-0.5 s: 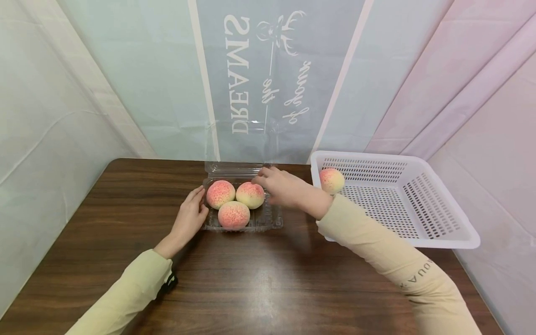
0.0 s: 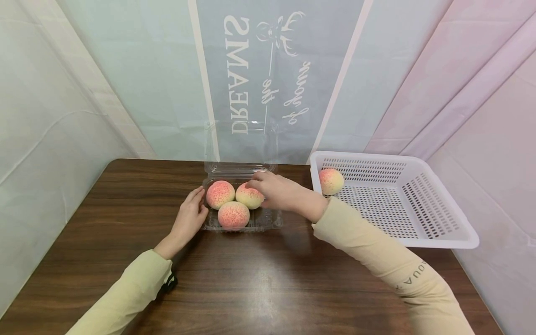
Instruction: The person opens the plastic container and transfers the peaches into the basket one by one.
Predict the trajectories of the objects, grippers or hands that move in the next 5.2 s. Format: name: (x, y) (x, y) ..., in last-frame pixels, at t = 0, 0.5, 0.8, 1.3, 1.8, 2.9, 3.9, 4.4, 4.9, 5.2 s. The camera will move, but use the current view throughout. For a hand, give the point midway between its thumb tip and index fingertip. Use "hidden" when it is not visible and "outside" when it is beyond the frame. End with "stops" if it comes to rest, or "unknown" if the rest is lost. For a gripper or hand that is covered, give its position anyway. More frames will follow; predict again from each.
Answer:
right hand: (257, 197) (252, 201) (250, 202) (245, 204) (243, 204) (236, 209) (233, 211) (231, 213) stops

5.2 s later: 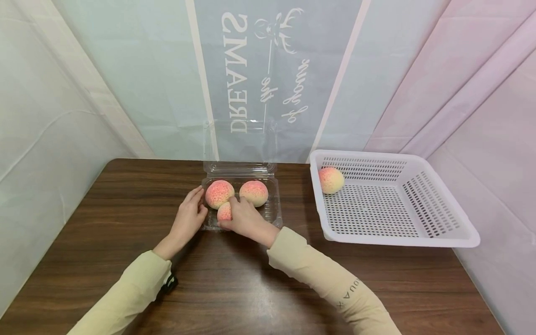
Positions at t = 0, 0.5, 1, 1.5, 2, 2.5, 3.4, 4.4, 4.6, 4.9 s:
pink and yellow peach: (229, 214) (230, 214) (231, 212) (232, 209) (233, 207) (234, 206) (238, 205) (244, 204) stops
right hand: (227, 212) (228, 213) (229, 211) (229, 208) (230, 207) (231, 206) (235, 206) (241, 208) stops

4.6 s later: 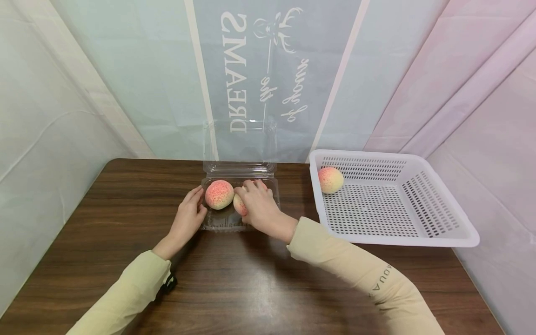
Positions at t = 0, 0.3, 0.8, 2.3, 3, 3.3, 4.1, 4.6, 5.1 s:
pink and yellow peach: (245, 203) (246, 202) (251, 199) (261, 192) (267, 189) (270, 187) (273, 180) (277, 175) (285, 169)
right hand: (242, 207) (243, 205) (247, 203) (259, 195) (265, 191) (267, 189) (270, 182) (275, 176) (284, 170)

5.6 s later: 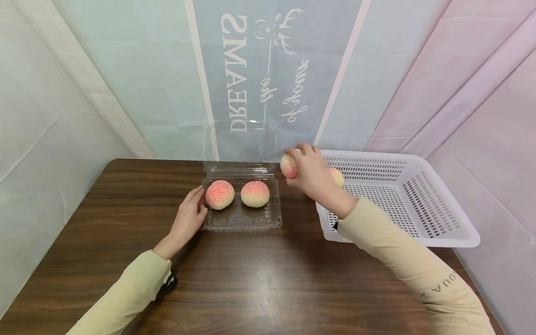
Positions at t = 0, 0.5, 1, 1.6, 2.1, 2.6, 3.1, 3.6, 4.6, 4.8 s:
pink and yellow peach: (291, 166) (299, 162) (307, 157) (316, 154) (322, 152) (328, 150) (333, 152) (339, 154) (349, 158) (351, 160)
right hand: (290, 166) (299, 162) (308, 158) (316, 155) (323, 152) (330, 152) (335, 152) (342, 153) (354, 156) (356, 157)

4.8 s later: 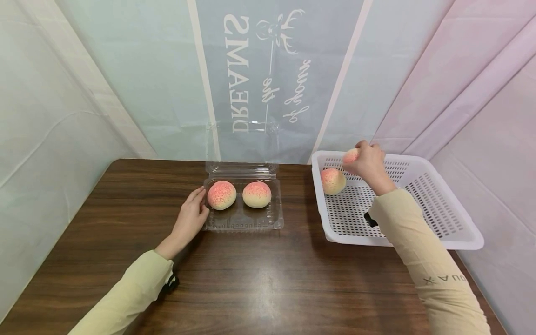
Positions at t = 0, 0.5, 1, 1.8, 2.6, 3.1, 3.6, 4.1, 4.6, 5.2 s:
pink and yellow peach: (353, 160) (355, 164) (358, 170) (360, 179) (360, 186) stops
right hand: (358, 157) (361, 160) (363, 165) (366, 172) (362, 179) (362, 179) (364, 177) (364, 173) (360, 172) (357, 172)

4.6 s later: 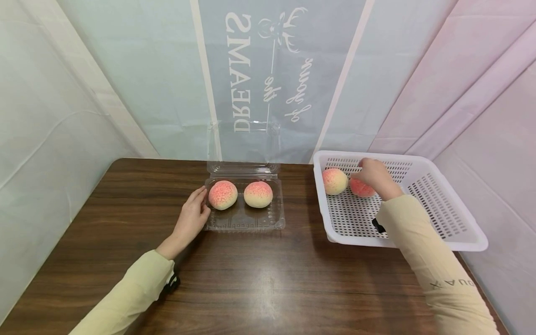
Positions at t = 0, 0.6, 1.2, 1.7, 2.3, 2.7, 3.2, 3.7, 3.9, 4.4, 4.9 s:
right hand: (363, 172) (359, 172) (353, 171) (347, 170) (341, 171) (336, 170) (332, 171) (326, 170) (323, 172) (319, 171) (314, 173)

